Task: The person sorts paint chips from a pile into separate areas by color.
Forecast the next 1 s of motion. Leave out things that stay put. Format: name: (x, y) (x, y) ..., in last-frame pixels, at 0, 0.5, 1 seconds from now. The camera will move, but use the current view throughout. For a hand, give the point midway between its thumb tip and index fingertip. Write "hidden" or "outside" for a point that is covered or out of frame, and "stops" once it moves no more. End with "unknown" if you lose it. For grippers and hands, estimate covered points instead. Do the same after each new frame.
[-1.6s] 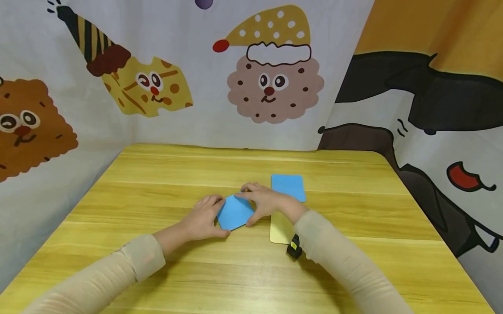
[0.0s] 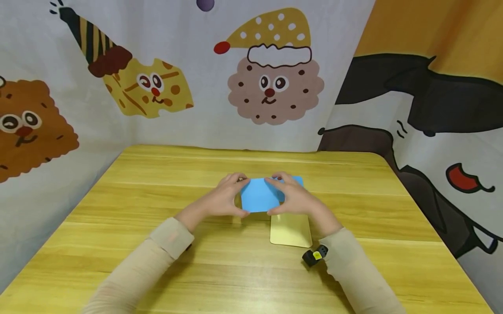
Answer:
blue paint chip: (260, 195) (274, 188) (283, 186)
left hand: (250, 196) (265, 188) (273, 186)
right hand: (267, 195) (281, 189) (290, 187)

